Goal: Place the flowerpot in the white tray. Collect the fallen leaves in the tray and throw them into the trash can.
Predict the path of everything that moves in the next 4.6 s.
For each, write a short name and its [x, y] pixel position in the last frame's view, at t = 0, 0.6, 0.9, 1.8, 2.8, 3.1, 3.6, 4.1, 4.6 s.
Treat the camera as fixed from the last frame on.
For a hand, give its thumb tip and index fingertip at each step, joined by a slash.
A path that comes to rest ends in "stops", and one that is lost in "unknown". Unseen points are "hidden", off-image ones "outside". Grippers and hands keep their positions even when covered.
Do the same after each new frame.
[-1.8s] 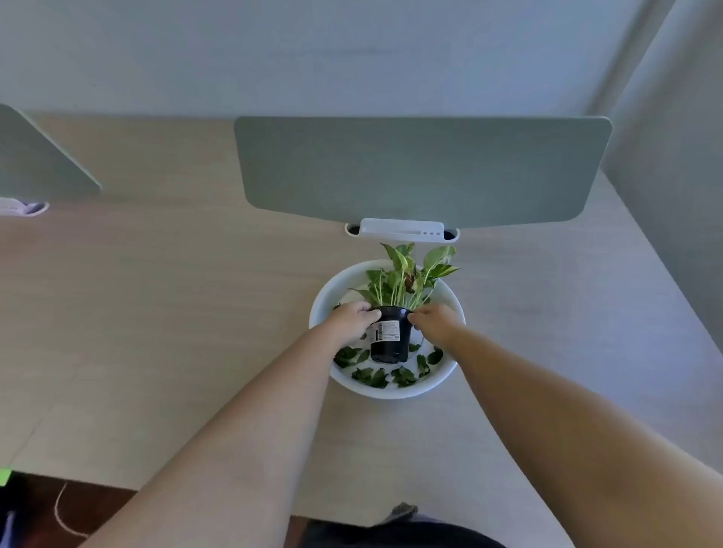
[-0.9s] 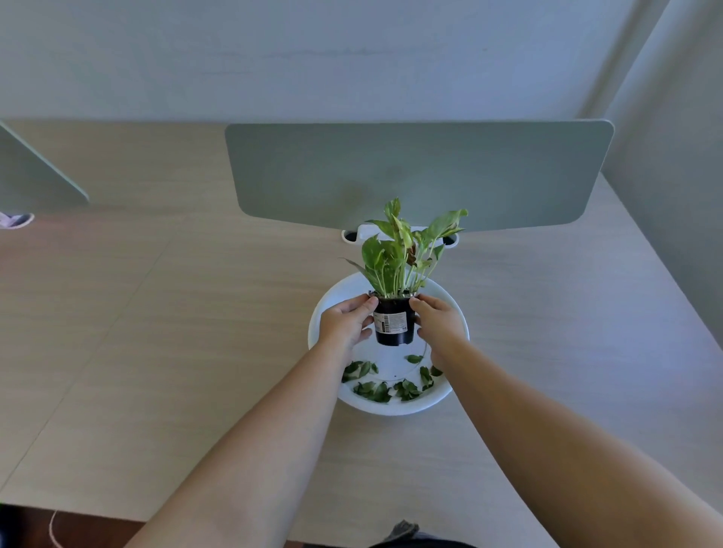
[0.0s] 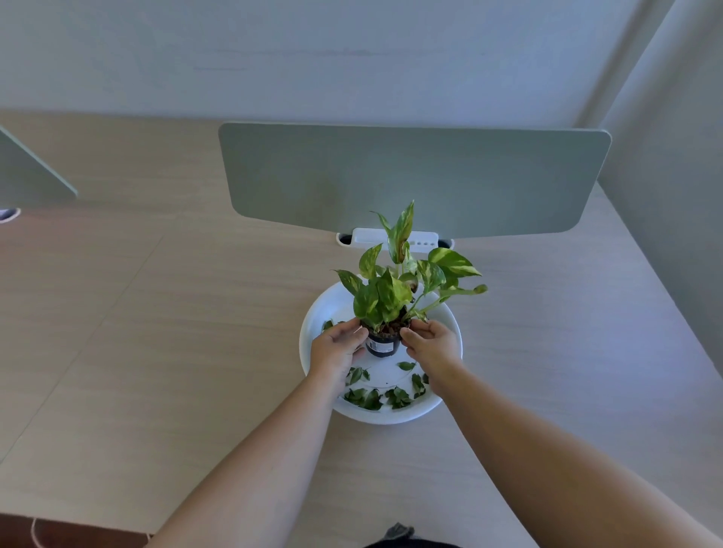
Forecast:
bunch of fallen leaves: [357, 375] [357, 375] [357, 375] [357, 375] [357, 375] [357, 377] [354, 370] [368, 370] [528, 469]
bunch of fallen leaves: [419, 384] [419, 384] [419, 384] [419, 384] [419, 384] [401, 384] [399, 378] [426, 358] [579, 493]
left hand: [365, 332]/[360, 322] [367, 341]/[363, 336] [361, 346]/[358, 343] [357, 367]/[359, 352] [369, 386]/[355, 348] [365, 398]/[364, 359] [353, 364]/[359, 361] [374, 360]/[375, 353] [526, 461]/[529, 451]
right hand: [403, 330]/[408, 327] [404, 337]/[410, 339] [408, 343]/[412, 340] [416, 359]/[407, 348] [396, 369]/[406, 350] [395, 398]/[398, 371] [407, 371]/[398, 371] [434, 369]/[436, 364] [565, 488]/[573, 483]

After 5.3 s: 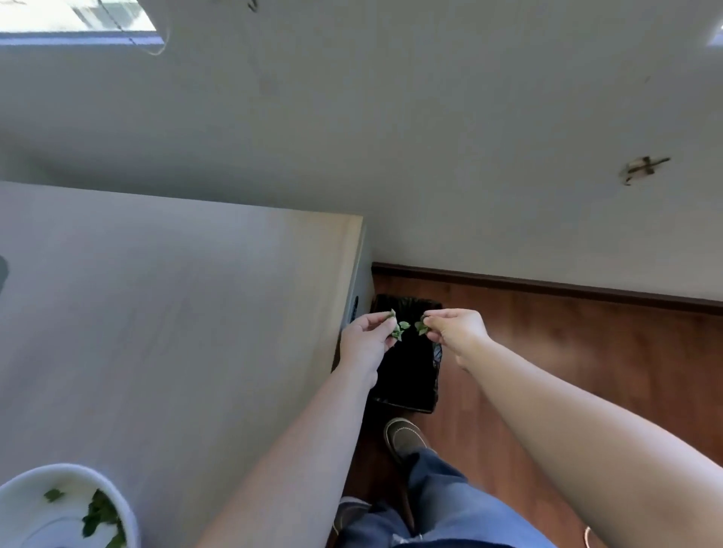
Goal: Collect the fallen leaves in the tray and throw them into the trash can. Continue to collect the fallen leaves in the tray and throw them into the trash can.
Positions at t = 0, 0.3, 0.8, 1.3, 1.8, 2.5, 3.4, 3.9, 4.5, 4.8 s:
bunch of fallen leaves: [99, 512] [99, 512] [99, 512] [99, 512] [99, 512] [99, 512] outside outside outside outside
left hand: [397, 324]/[396, 318] [395, 318]/[394, 314] [380, 315]/[380, 309] [225, 395]/[230, 382] outside outside outside outside outside outside
right hand: [426, 319]/[425, 316] [427, 322]/[427, 326] [413, 306]/[408, 311] [236, 349]/[228, 357] [118, 495]/[110, 516] [72, 534]/[34, 522] outside outside outside outside

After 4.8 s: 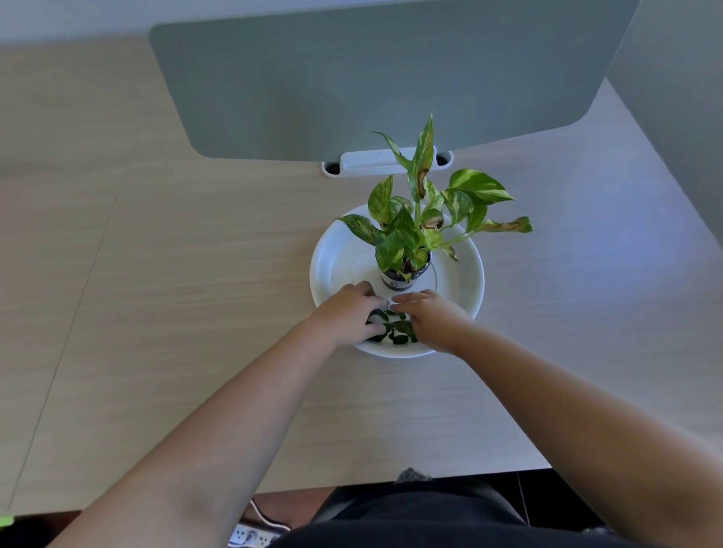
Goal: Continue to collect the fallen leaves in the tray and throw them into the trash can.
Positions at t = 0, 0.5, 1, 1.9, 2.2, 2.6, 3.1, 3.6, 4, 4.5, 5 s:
bunch of fallen leaves: [378, 327] [378, 326] [379, 327] [382, 321] [411, 312] [568, 357] outside outside outside hidden hidden
bunch of fallen leaves: [406, 329] [407, 328] [403, 326] [431, 317] [479, 325] [597, 377] outside outside [705, 545] hidden hidden
left hand: [384, 325]/[385, 303] [381, 337]/[381, 318] [384, 330]/[362, 307] [380, 305]/[381, 302] [408, 303]/[406, 298] [555, 351]/[556, 344] outside outside outside/[709, 510] outside [651, 379]/[660, 387]
right hand: [417, 317]/[389, 305] [400, 339]/[395, 312] [390, 337]/[400, 323] [427, 309]/[430, 306] [481, 315]/[483, 312] [604, 368]/[613, 363] outside outside outside outside [710, 397]/[681, 378]

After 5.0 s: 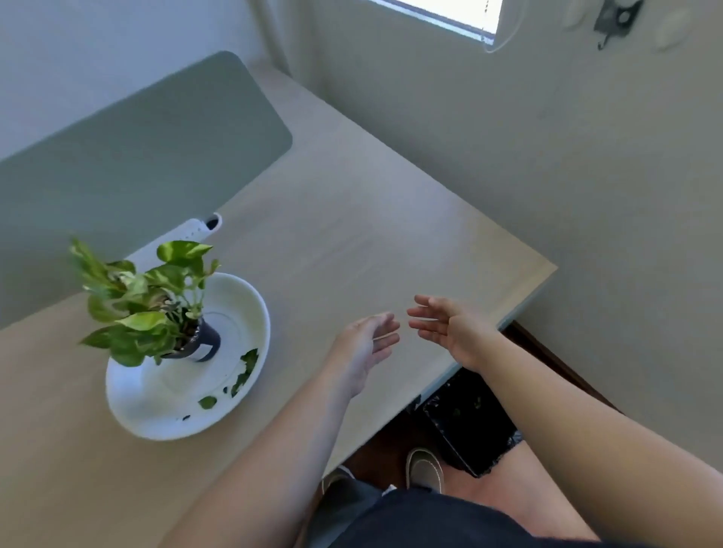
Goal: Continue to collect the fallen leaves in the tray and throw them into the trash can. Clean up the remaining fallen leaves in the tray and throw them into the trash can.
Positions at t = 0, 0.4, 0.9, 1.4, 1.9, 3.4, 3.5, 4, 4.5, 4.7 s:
bunch of fallen leaves: [208, 402] [208, 402] [208, 402] [201, 407] [206, 411] [196, 416] [192, 416] [175, 417] [154, 406] [173, 418]
bunch of fallen leaves: [244, 372] [244, 372] [244, 372] [225, 400] [227, 398] [229, 387] [229, 389] [240, 385] [230, 359] [235, 373]
left hand: [386, 317]/[396, 318] [267, 349]/[275, 342] [162, 407]/[162, 389] [182, 414]/[184, 432] [188, 411]/[191, 424] [199, 412]/[179, 409] [174, 419]/[170, 413] [154, 417]/[167, 415] [151, 408]/[157, 407] [154, 420]/[168, 418]
right hand: [431, 303]/[415, 300] [313, 326]/[300, 327] [246, 355]/[234, 348] [227, 377]/[217, 380] [234, 376]/[224, 388] [236, 379]/[236, 377] [241, 374]/[236, 379] [245, 371]/[246, 375] [235, 361]/[234, 360] [243, 369]/[240, 373]

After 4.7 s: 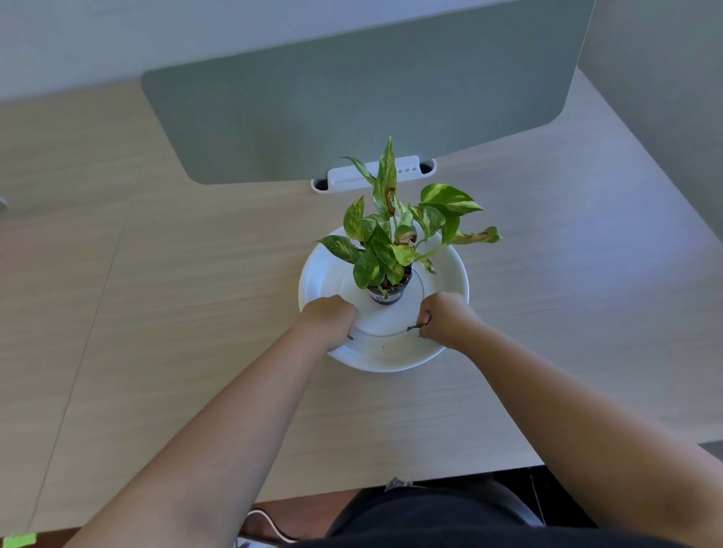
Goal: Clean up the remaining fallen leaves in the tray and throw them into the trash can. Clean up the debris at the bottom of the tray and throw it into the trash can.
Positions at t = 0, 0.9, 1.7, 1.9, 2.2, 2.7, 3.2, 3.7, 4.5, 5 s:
bunch of fallen leaves: [349, 336] [347, 322] [511, 356] [628, 381] outside outside hidden hidden hidden hidden
bunch of fallen leaves: [417, 327] [413, 323] [562, 351] [667, 407] outside outside hidden hidden hidden hidden
left hand: [335, 329]/[342, 332] [341, 333]/[341, 328] [503, 371]/[505, 364] [616, 396]/[622, 390] outside outside outside [607, 383]/[605, 371] [351, 347]/[336, 337] [356, 341]/[352, 325]
right hand: [428, 328]/[425, 330] [427, 324]/[423, 325] [550, 357]/[565, 357] [644, 408]/[672, 413] outside outside outside [626, 385]/[630, 375] [445, 352]/[432, 338] [420, 352]/[391, 335]

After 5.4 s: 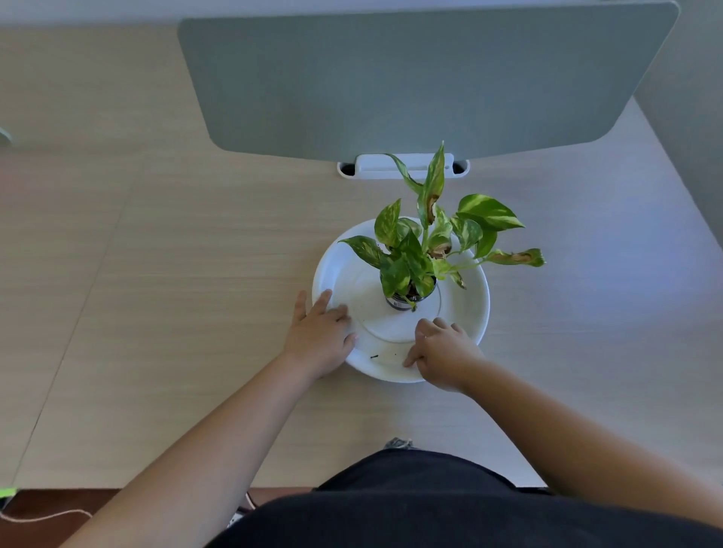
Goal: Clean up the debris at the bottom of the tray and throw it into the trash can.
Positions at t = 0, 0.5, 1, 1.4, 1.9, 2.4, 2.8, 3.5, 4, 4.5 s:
left hand: [355, 328]/[349, 317] [366, 332]/[363, 328] [365, 339]/[369, 313] [364, 341]/[369, 313] [361, 331]/[357, 337] [355, 334]/[352, 336] [377, 345]/[381, 352] [383, 353]/[358, 340] [389, 350]/[363, 346] [379, 319]/[375, 327]
right hand: [418, 353]/[400, 359] [421, 348]/[403, 341] [421, 347]/[406, 342] [421, 345]/[406, 342] [422, 350]/[400, 356] [436, 346]/[420, 352] [445, 349]/[433, 356] [412, 357]/[441, 339] [411, 348]/[432, 343] [427, 323]/[425, 332]

